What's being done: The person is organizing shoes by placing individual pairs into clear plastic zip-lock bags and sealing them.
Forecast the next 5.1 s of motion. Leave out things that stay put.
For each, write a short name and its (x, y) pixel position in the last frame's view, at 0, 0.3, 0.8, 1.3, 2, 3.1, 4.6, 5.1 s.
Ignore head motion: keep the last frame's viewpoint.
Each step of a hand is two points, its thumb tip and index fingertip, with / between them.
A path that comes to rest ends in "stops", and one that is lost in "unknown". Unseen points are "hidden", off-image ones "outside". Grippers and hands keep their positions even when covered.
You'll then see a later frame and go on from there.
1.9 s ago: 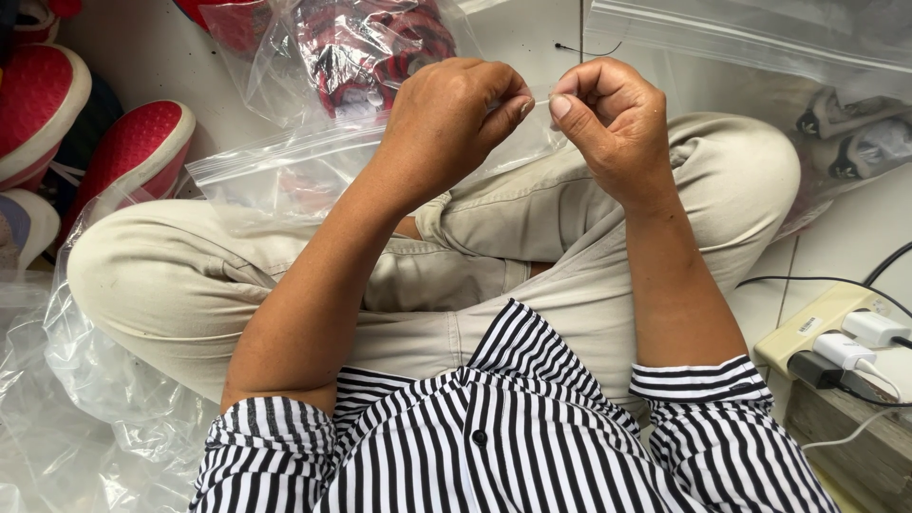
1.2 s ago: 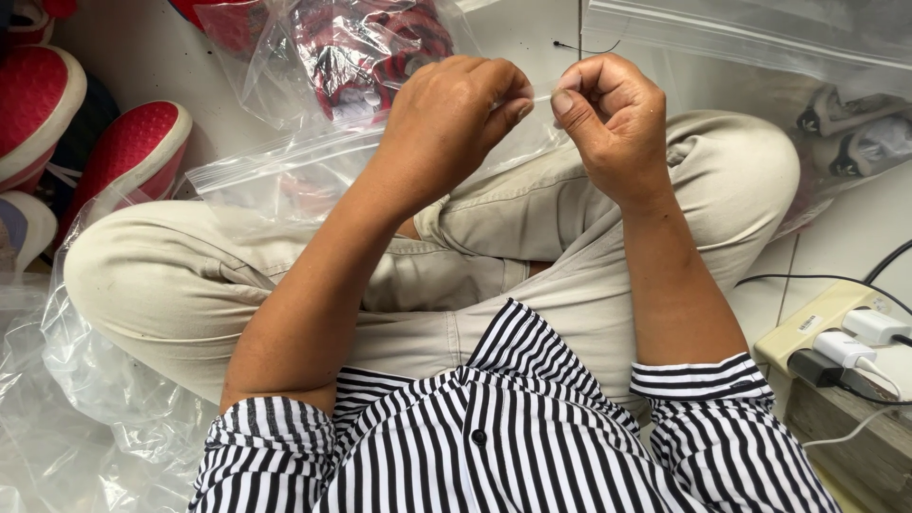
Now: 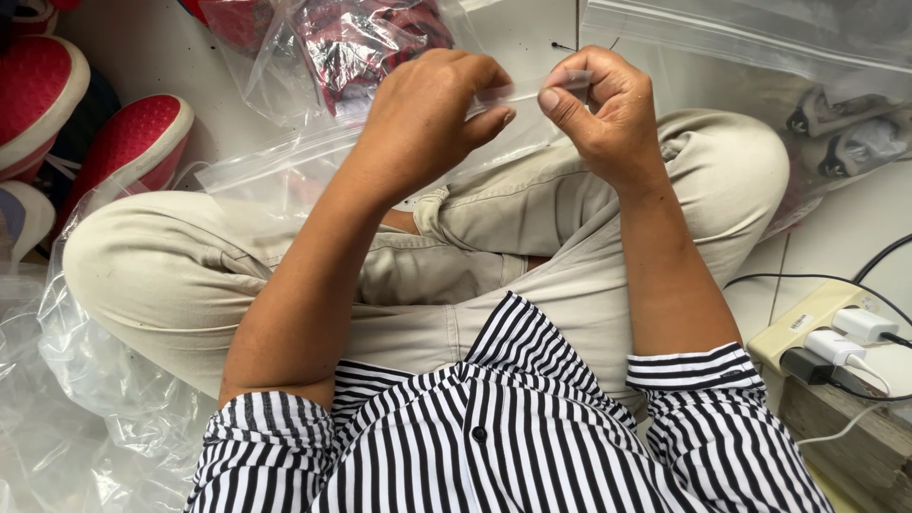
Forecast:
clear zip-lock bag with red shoes: (366, 80) (364, 77) (366, 82) (366, 68) (372, 73) (381, 74) (379, 89) (379, 93)
left hand: (502, 113)/(493, 98) (489, 121)/(479, 114) (496, 116)/(488, 124) (473, 131)/(459, 118) (472, 118)/(464, 134) (451, 127)/(444, 144) (450, 152)/(426, 146) (454, 147)/(432, 159)
right hand: (539, 91)/(550, 96) (546, 101)/(556, 57) (521, 104)/(535, 115) (532, 101)/(540, 110) (507, 108)/(520, 124) (497, 119)/(501, 131) (472, 139)/(478, 146) (485, 133)/(487, 150)

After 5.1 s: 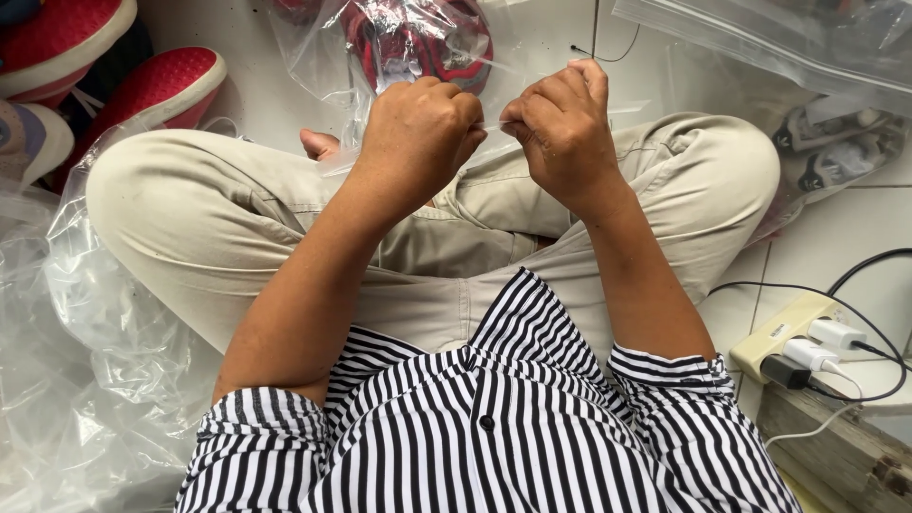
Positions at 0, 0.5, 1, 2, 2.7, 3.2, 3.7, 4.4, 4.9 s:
left hand: (476, 125)/(456, 133) (479, 136)/(459, 127) (480, 133)/(459, 128) (481, 137)/(461, 140) (485, 136)/(463, 139) (490, 135)/(468, 128) (482, 120)/(464, 128) (481, 122)/(461, 133) (475, 146)/(458, 124)
right hand: (511, 109)/(512, 123) (513, 106)/(512, 125) (504, 111)/(514, 124) (513, 119)/(514, 129) (507, 118)/(508, 135) (514, 118)/(514, 117) (547, 109)/(548, 121) (511, 114)/(510, 131) (508, 110)/(513, 121)

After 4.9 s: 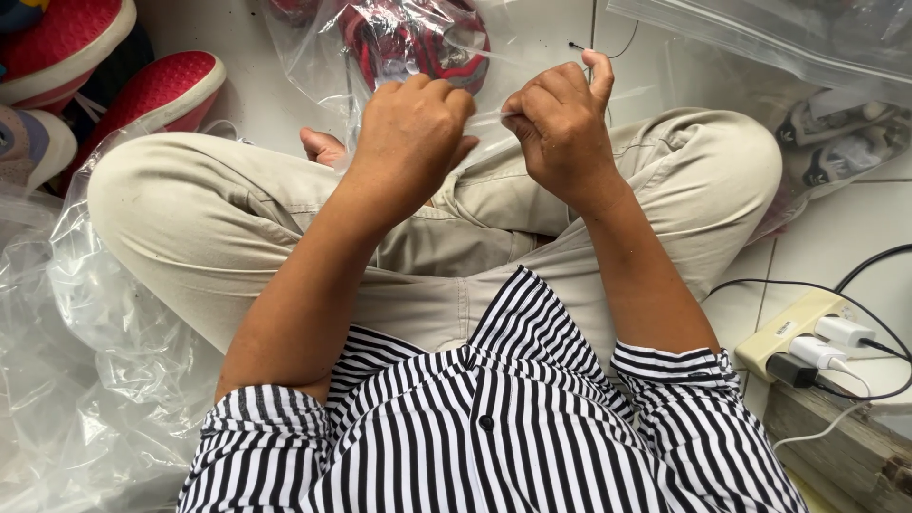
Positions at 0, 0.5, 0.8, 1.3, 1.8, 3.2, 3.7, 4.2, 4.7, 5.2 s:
clear zip-lock bag with red shoes: (416, 61) (414, 62) (416, 63) (415, 64) (413, 60) (400, 77) stops
left hand: (474, 143)/(456, 121) (462, 126)/(445, 138) (464, 127)/(444, 139) (446, 128)/(431, 136) (443, 122)/(433, 139) (427, 148)/(421, 140) (417, 147)/(403, 143) (430, 142)/(415, 145) (424, 140)/(402, 134) (419, 144)/(406, 141)
right hand: (506, 106)/(511, 118) (489, 113)/(490, 126) (498, 110)/(492, 125) (505, 113)/(503, 119) (478, 112)/(481, 126) (445, 131)/(449, 139) (458, 123)/(461, 132) (433, 131)/(446, 136) (444, 125)/(453, 133) (431, 129)/(439, 135)

